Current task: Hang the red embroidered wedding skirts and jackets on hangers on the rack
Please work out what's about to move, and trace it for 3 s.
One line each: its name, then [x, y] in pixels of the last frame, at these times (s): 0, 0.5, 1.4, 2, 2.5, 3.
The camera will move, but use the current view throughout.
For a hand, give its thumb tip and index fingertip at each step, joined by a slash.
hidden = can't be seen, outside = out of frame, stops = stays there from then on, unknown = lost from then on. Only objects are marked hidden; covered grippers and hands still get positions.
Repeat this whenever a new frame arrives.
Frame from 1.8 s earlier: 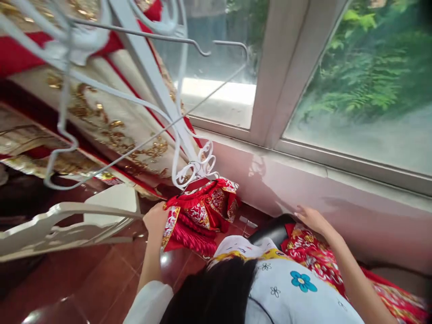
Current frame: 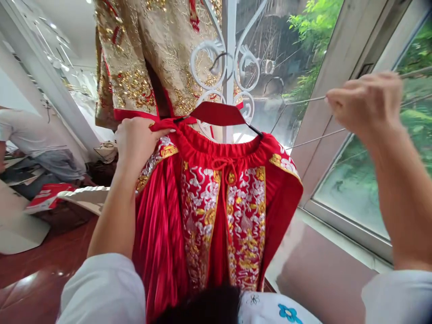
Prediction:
red embroidered pleated skirt: [213, 212] [212, 199] [204, 207] [202, 198] [212, 193] [208, 196]
red-brown hanger with metal hook: [217, 113] [207, 128] [211, 128] stops
white wire hanger: [304, 117] [276, 137] [266, 150] stops
left hand: [173, 126]/[154, 133] [173, 146]/[159, 150] [219, 170]/[215, 169] [213, 226]/[212, 225] [210, 211]/[213, 215] [230, 206]/[233, 205]
right hand: [339, 94]/[335, 106] [291, 126]/[289, 133] [228, 171]/[231, 180] [233, 172]/[223, 165] [259, 211]/[262, 213] [226, 193]/[222, 196]

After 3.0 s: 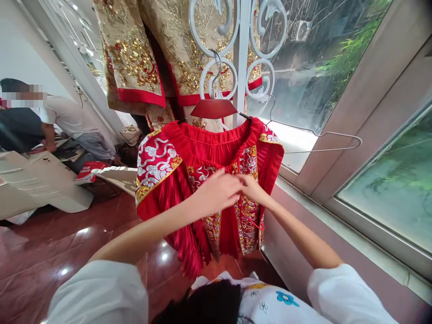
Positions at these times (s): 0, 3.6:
red embroidered pleated skirt: [213, 184] [219, 217]
right hand: [233, 182]/[229, 185] [296, 127]/[291, 136]

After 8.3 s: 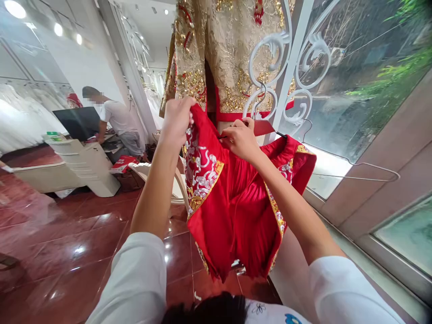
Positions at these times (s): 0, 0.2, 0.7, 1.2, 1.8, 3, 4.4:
red embroidered pleated skirt: [240, 198] [244, 205] [243, 205] [238, 205] [235, 199] [255, 193] [238, 188]
left hand: [197, 103]/[194, 115] [231, 131]/[223, 146] [196, 167]/[200, 163] [193, 164]/[193, 163] [194, 156]/[193, 153] [286, 128]/[288, 133] [195, 144]/[200, 148]
right hand: [223, 136]/[221, 142] [226, 137]/[221, 138] [225, 135]/[218, 137] [224, 135]/[217, 137] [228, 139]/[215, 138] [318, 115]/[311, 126] [242, 123]/[254, 106]

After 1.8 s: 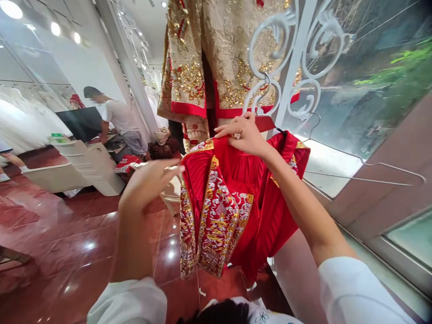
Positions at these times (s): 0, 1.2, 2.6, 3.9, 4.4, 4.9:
red embroidered pleated skirt: [236, 202] [257, 195] [240, 190] [247, 189] [250, 181] [249, 192]
red-brown hanger with metal hook: [262, 123] [250, 124] [253, 122] [256, 124] stops
left hand: [190, 157]/[190, 154] [291, 123]/[293, 129] [192, 144]/[198, 148] unknown
right hand: [227, 137]/[212, 137] [328, 107]/[320, 121] [242, 119]/[255, 101] [289, 132]/[284, 135] [287, 109]/[284, 118] [281, 131]/[289, 138]

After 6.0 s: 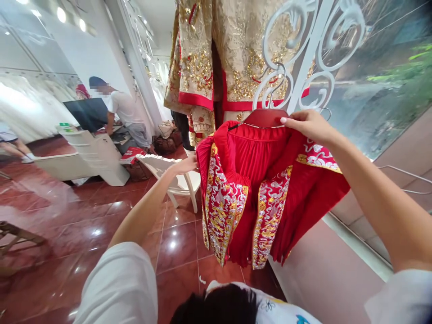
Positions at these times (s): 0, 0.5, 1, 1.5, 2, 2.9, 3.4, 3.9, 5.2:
red embroidered pleated skirt: [257, 189] [257, 186] [257, 188] [252, 181] [253, 176] [249, 169] [250, 168] [252, 160] [251, 159]
left hand: [206, 168]/[204, 165] [184, 149]/[184, 150] [239, 176]/[242, 173] [236, 201]/[238, 202] [224, 216]/[216, 208] [246, 230]/[252, 235] [268, 231]/[274, 244] [270, 227]/[264, 227] [255, 229]/[256, 221]
right hand: [278, 122]/[293, 131] [279, 124]/[293, 131] [282, 157]/[280, 156] [275, 196]/[271, 187] [303, 211]/[301, 199] [265, 192]/[264, 195] [269, 221]/[268, 230] [282, 232]/[282, 239] [274, 230]/[273, 227]

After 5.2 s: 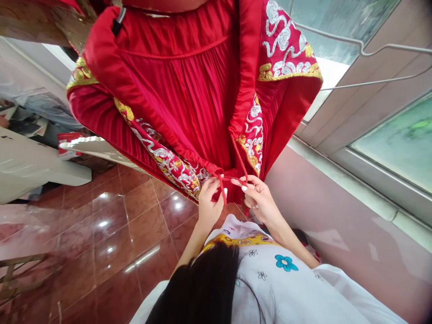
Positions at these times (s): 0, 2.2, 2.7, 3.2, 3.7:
left hand: [224, 190]/[226, 180] [221, 177]/[221, 170] [225, 179]/[228, 176] [232, 178]/[232, 183] [232, 177]/[231, 179]

